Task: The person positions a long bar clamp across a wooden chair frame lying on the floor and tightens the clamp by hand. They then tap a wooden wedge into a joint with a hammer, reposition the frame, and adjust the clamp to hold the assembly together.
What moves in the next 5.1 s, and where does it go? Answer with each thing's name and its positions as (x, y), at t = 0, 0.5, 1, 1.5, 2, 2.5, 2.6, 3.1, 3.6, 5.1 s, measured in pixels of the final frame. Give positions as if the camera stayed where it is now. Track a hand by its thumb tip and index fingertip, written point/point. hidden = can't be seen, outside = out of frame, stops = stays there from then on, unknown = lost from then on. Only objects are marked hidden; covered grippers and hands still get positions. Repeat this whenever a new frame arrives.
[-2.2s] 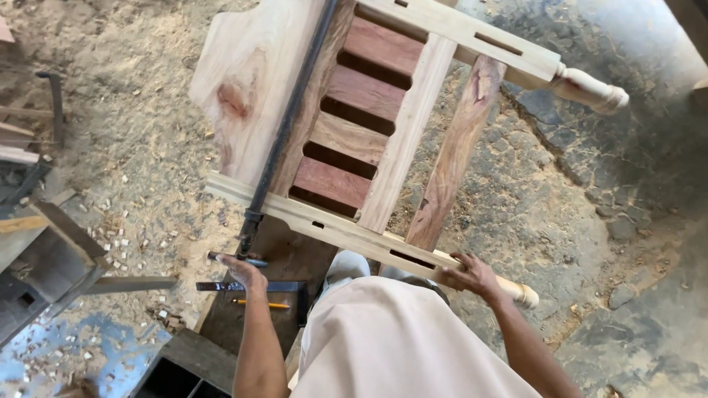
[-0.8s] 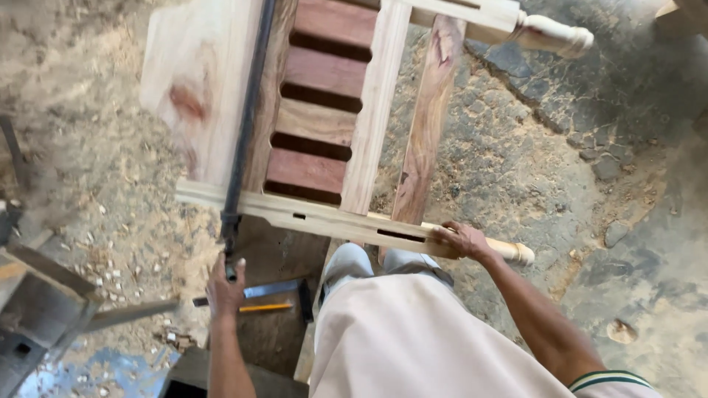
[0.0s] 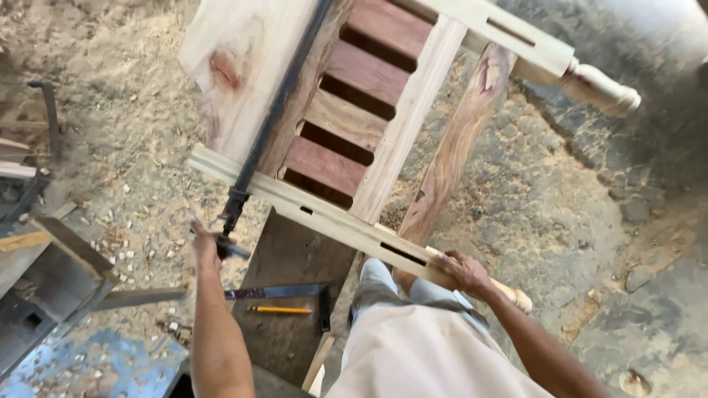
wooden chair frame: (376, 116) (373, 81) (375, 86) (362, 69) (372, 31) stops
long bar clamp: (293, 72) (287, 34) (295, 0) outside stops
left hand: (193, 221)/(219, 232) (238, 218)/(223, 212) (200, 226)/(218, 228) (279, 243)/(258, 247) (697, 234)/(692, 223) outside outside outside (636, 80)/(615, 87) outside
right hand: (442, 264)/(440, 255) (448, 241)/(439, 230) (435, 236)/(432, 229) (448, 218)/(446, 217) (585, 225)/(579, 227) (612, 222)/(602, 221) (613, 225)/(604, 222) (684, 137)/(680, 146) (665, 14)/(658, 18) outside

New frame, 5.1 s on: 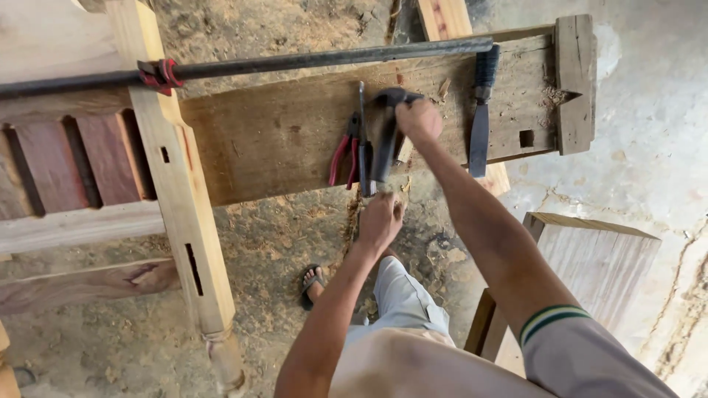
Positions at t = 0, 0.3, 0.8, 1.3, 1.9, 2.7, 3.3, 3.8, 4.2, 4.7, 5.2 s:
claw hammer: (387, 130) (380, 119) (446, 152) (457, 321) (331, 342) (152, 332) (155, 309) (149, 304) (166, 342) (160, 340) (156, 355)
small wooden wedge block: (405, 149) (405, 149) (405, 149) (393, 222) outside (113, 229) (118, 228) (109, 226) (108, 227) (115, 231) (117, 228)
left hand: (404, 204)/(395, 204) (395, 167)/(387, 166) (385, 166)/(381, 164) (406, 219)/(396, 213) (164, 351)/(162, 338) (177, 215)/(169, 210) (181, 216)/(172, 206) (175, 215)/(169, 205) (180, 214)/(176, 222) (184, 215)/(178, 222) (183, 215)/(180, 215)
right hand: (400, 112)/(408, 118) (389, 106)/(408, 102) (426, 153)/(446, 121) (444, 316)/(454, 317) (333, 322)/(347, 315) (199, 326)/(216, 310) (192, 308)/(210, 285) (189, 314)/(209, 295) (203, 348)/(223, 320) (199, 338)/(216, 312) (200, 340)/(216, 319)

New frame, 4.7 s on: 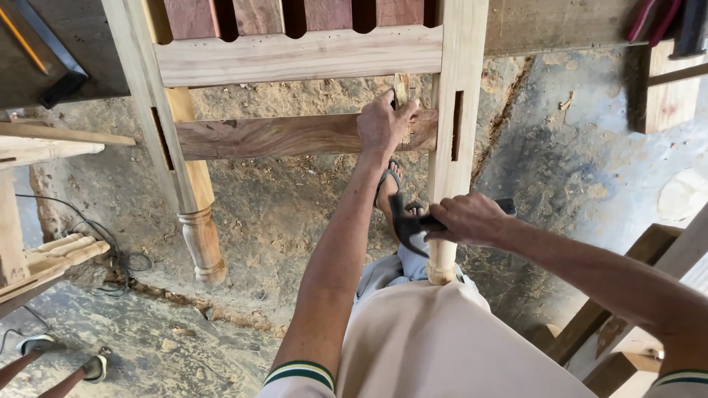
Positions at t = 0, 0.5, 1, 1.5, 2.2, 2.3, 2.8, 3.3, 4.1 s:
claw hammer: (440, 220) (435, 236) (441, 203) (443, 182) (422, 223) (418, 224) (380, 239) (285, 199) (251, 194)
small wooden wedge block: (400, 93) (399, 91) (400, 92) (405, 89) (408, 88) (409, 89) (362, 101) (200, 109) (210, 106)
left hand: (414, 102)/(396, 111) (414, 101)/(396, 105) (416, 101)/(398, 106) (420, 99)/(394, 90) (424, 98)/(403, 109) (424, 101)/(403, 113) (375, 106)/(364, 106) (217, 115)/(200, 111) (221, 110)/(207, 104)
right hand: (428, 235)/(440, 212) (427, 237)/(440, 219) (430, 233)/(434, 207) (427, 209)/(446, 192) (416, 235)/(433, 233) (411, 236)/(427, 235) (370, 248)/(386, 249) (274, 215)/(293, 199) (236, 208)/(260, 193)

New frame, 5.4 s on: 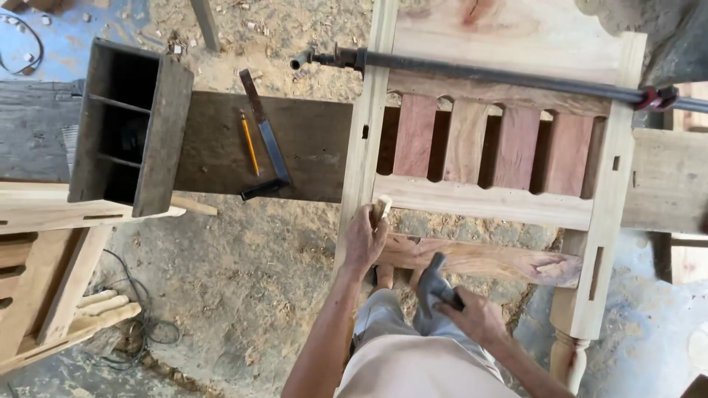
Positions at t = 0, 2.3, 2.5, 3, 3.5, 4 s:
claw hammer: (446, 293) (467, 216) (463, 207) (507, 203) (543, 334) (530, 344)
small wooden wedge block: (382, 210) hidden hidden (376, 124) (369, 100) (432, 152)
right hand: (436, 312)/(455, 309) (467, 222)/(474, 212) (463, 216)/(471, 207) (496, 214)/(506, 208) (535, 320)/(529, 324) (519, 334)/(513, 337)

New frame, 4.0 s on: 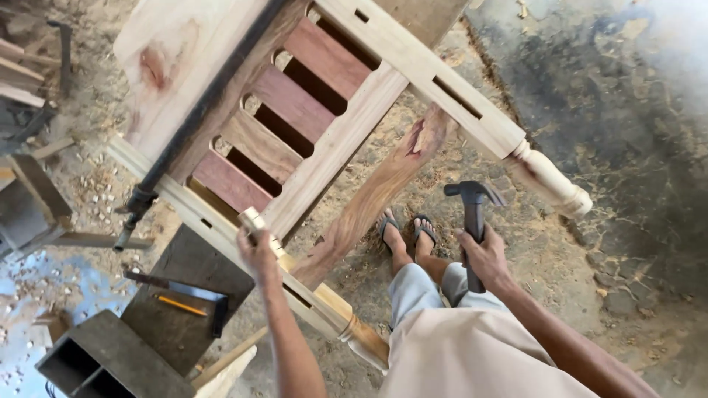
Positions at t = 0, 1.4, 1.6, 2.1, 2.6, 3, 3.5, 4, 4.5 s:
claw hammer: (475, 224) (558, 234) (547, 235) (551, 218) (566, 215) (565, 212) (530, 192) (522, 196) (513, 288)
small wooden wedge block: (254, 223) (488, 100) (484, 116) (481, 122) (472, 128) (474, 128) (462, 131) (464, 130) (499, 162)
left hand: (266, 230)/(249, 222) (487, 95)/(485, 100) (482, 106)/(481, 115) (472, 107)/(469, 117) (463, 113)/(455, 117) (461, 114)/(457, 117) (450, 116)/(446, 119) (453, 118)/(446, 120) (493, 150)/(484, 149)
right hand: (457, 231)/(463, 233) (540, 243)/(562, 235) (530, 242)/(559, 232) (531, 225)/(563, 216) (548, 217)/(584, 214) (547, 213)/(585, 213) (522, 200)/(554, 186) (505, 207)/(543, 193) (502, 295)/(532, 282)

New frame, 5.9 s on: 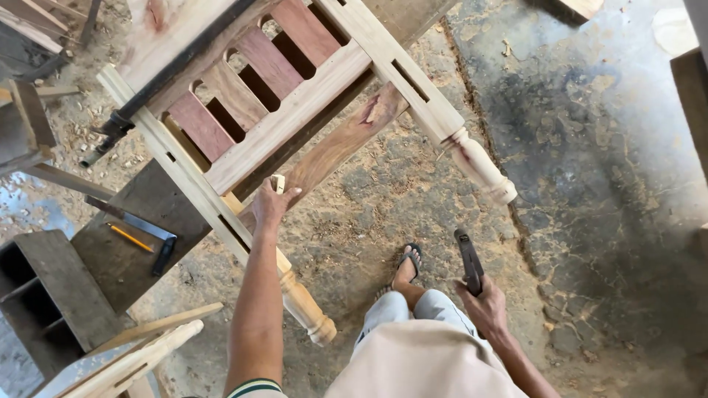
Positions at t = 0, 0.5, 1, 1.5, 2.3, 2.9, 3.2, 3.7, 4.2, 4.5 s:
long bar clamp: (238, 9) (238, 9) (238, 9) (238, 9) (238, 9) (238, 9) (238, 9) (238, 9) (250, 7) (264, 21)
claw hammer: (471, 268) (446, 224) (424, 119) (411, 66) (433, 81) (432, 74) (426, 75) (414, 68) (392, 36) (392, 36)
small wooden wedge block: (278, 185) (287, 202) (290, 220) (263, 188) (275, 221) (282, 225) (266, 197) (261, 186) (270, 194) (264, 191)
left hand: (301, 191)/(281, 184) (306, 207)/(288, 199) (305, 220)/(288, 214) (277, 178)/(261, 186) (286, 212)/(269, 216) (292, 218)/(275, 221) (279, 190)/(260, 191) (272, 178)/(255, 182) (281, 198)/(255, 191) (278, 196)/(248, 189)
right hand: (458, 287)/(467, 288) (438, 250)/(448, 248) (421, 146)/(434, 145) (415, 90)/(425, 73) (427, 96)/(442, 80) (429, 90)/(442, 70) (424, 89)/(437, 70) (410, 81)/(426, 64) outside/(340, 17) (344, 2)/(342, 17)

